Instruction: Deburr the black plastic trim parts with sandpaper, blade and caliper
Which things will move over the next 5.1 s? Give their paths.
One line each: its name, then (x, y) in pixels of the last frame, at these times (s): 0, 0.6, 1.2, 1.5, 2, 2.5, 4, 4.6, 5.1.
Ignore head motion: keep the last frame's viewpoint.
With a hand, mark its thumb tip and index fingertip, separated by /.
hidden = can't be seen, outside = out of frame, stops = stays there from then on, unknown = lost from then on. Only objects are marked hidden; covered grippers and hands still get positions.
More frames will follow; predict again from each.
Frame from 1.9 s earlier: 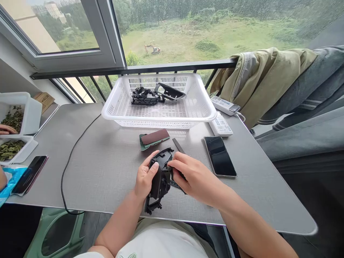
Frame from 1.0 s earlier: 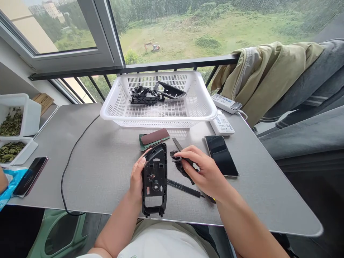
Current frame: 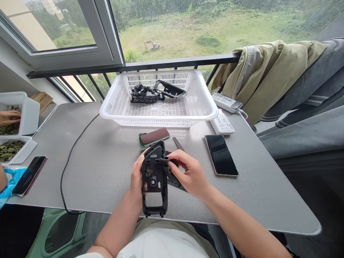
black plastic trim housing with round boss: (154, 179) (155, 180) (152, 176) (151, 172) (149, 169) (148, 173) (150, 176) (154, 182) (150, 177)
dark gray wiping cloth: (171, 166) (173, 175) (173, 183) (178, 203) (178, 199) (165, 203) (167, 189) (178, 196) (175, 212)
left hand: (144, 155)/(150, 147) (146, 154)/(153, 149) (142, 152)/(148, 147) (140, 151)/(146, 150) (133, 150)/(137, 145) (129, 153)/(129, 149) (139, 164)/(146, 159) (147, 163)/(147, 164) (140, 167)/(140, 167)
right hand: (170, 161)/(166, 162) (170, 162)/(171, 164) (166, 171)/(166, 173) (169, 186)/(168, 191) (175, 188)/(171, 191) (168, 205)/(156, 204) (171, 180)/(160, 178) (181, 180)/(168, 180) (169, 198)/(160, 204)

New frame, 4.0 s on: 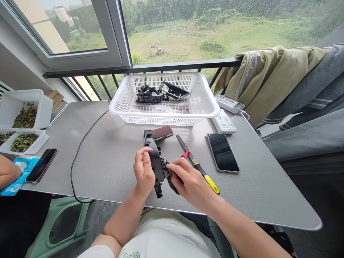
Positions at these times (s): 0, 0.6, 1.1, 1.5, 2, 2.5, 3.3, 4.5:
black plastic trim housing with round boss: (156, 165) (159, 171) (156, 166) (159, 170) (162, 169) (159, 170) (160, 173) (160, 173)
dark gray wiping cloth: (171, 177) (182, 181) (179, 195) (188, 155) (175, 158) (174, 162) (176, 164) (178, 158)
left hand: (146, 153)/(151, 150) (153, 153)/(152, 155) (147, 156)/(146, 157) (156, 160)/(150, 154) (168, 167)/(156, 160) (160, 160)/(151, 156) (162, 165)/(155, 160) (161, 165)/(154, 162)
right hand: (175, 169)/(164, 167) (185, 168)/(173, 166) (173, 184)/(165, 188) (197, 156)/(199, 145) (173, 160)/(180, 162) (177, 162)/(170, 154) (181, 165)/(167, 167) (187, 163)/(172, 165)

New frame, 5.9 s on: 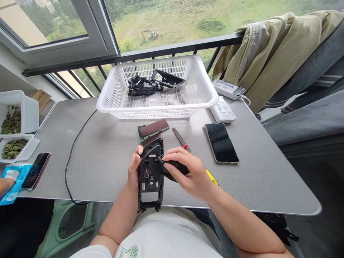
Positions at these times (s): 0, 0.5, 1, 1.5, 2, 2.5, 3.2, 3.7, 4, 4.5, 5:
black plastic trim housing with round boss: (151, 175) (152, 174) (151, 168) (131, 150) (133, 154) (143, 169) (144, 170) (143, 171) (147, 165) (147, 139) (147, 162)
dark gray wiping cloth: (174, 169) (171, 163) (169, 175) (169, 138) (165, 140) stops
black caliper: (172, 172) (172, 172) (172, 172) (172, 172) (165, 162) (160, 146) (158, 146) (159, 147) (172, 136) (192, 133) (164, 146)
left hand: (138, 152)/(141, 153) (149, 151)/(146, 152) (138, 142)/(137, 145) (121, 129)/(129, 123) (127, 134)/(134, 128) (144, 145)/(152, 141) (146, 147)/(155, 143) (147, 147)/(156, 143) (142, 144)/(148, 144) (136, 149)/(133, 140) (131, 148)/(151, 152)
right hand: (167, 165)/(161, 165) (167, 157)/(160, 159) (165, 168)/(159, 168) (173, 143)/(169, 139) (177, 165)/(165, 164) (165, 151)/(163, 143) (168, 156)/(163, 144) (168, 156)/(163, 145) (177, 147)/(176, 137) (193, 149)/(193, 137) (168, 155)/(166, 146)

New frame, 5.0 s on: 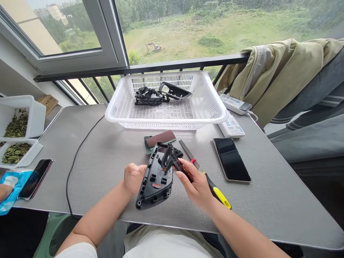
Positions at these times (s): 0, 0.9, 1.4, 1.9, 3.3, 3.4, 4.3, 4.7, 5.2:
black plastic trim housing with round boss: (156, 178) (144, 153) (146, 158) (138, 164) (158, 185) (159, 187) (166, 169) (166, 170) (142, 162)
black caliper: (178, 164) (177, 161) (179, 158) (177, 161) (183, 166) (188, 164) (179, 159) (177, 158) (170, 175)
left hand: (139, 161)/(159, 166) (148, 159)/(148, 152) (151, 163)/(152, 170) (160, 168)/(161, 165) unknown
right hand: (177, 171)/(175, 160) (176, 167)/(175, 154) (181, 164)/(179, 154) (175, 167)/(173, 157) (186, 170)/(176, 159) (191, 168)/(182, 157) (179, 163)/(177, 154) (177, 164)/(174, 155) (172, 179)/(166, 171)

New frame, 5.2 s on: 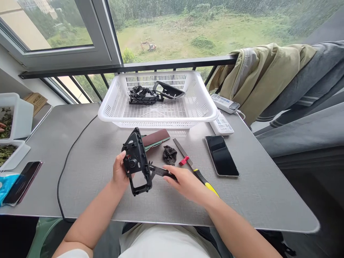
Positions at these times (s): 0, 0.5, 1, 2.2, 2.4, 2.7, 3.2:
black plastic trim housing with round boss: (137, 161) (141, 164) (142, 164) (142, 163) (143, 163) (145, 166) (151, 171)
dark gray wiping cloth: (170, 155) (170, 155) (165, 164) (176, 150) (182, 143) (181, 140) (176, 142)
black caliper: (164, 173) (165, 187) stops
small red plastic piece: (184, 161) (184, 161) (184, 161) (184, 161) (184, 161) (184, 161) (179, 156)
left hand: (126, 150)/(131, 150) (134, 152)/(137, 153) (135, 152)/(139, 152) (134, 152)/(136, 152) (134, 153)/(138, 152) (138, 154)/(142, 155) (148, 158)/(150, 159)
right hand: (166, 176)/(161, 169) (177, 155)/(170, 145) (171, 160)/(167, 158) (185, 135)/(187, 138) (191, 131)/(192, 134) (183, 162)/(180, 157) (177, 158)/(175, 157)

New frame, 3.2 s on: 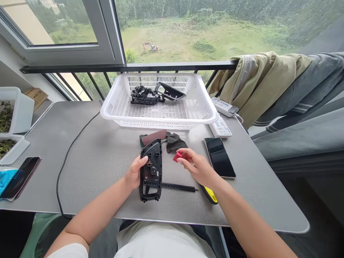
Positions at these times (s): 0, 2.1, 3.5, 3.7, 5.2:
black plastic trim housing with round boss: (151, 170) outside hidden hidden hidden
small red plastic piece: (179, 156) (174, 165) stops
black plastic trim bezel with smooth rim: hidden hidden (138, 95) (146, 100) (146, 157)
left hand: (149, 156)/(151, 158) outside/(336, 253) (152, 94)/(149, 95) (145, 90)/(143, 92) (135, 143)/(147, 140)
right hand: (177, 158)/(175, 157) outside unknown

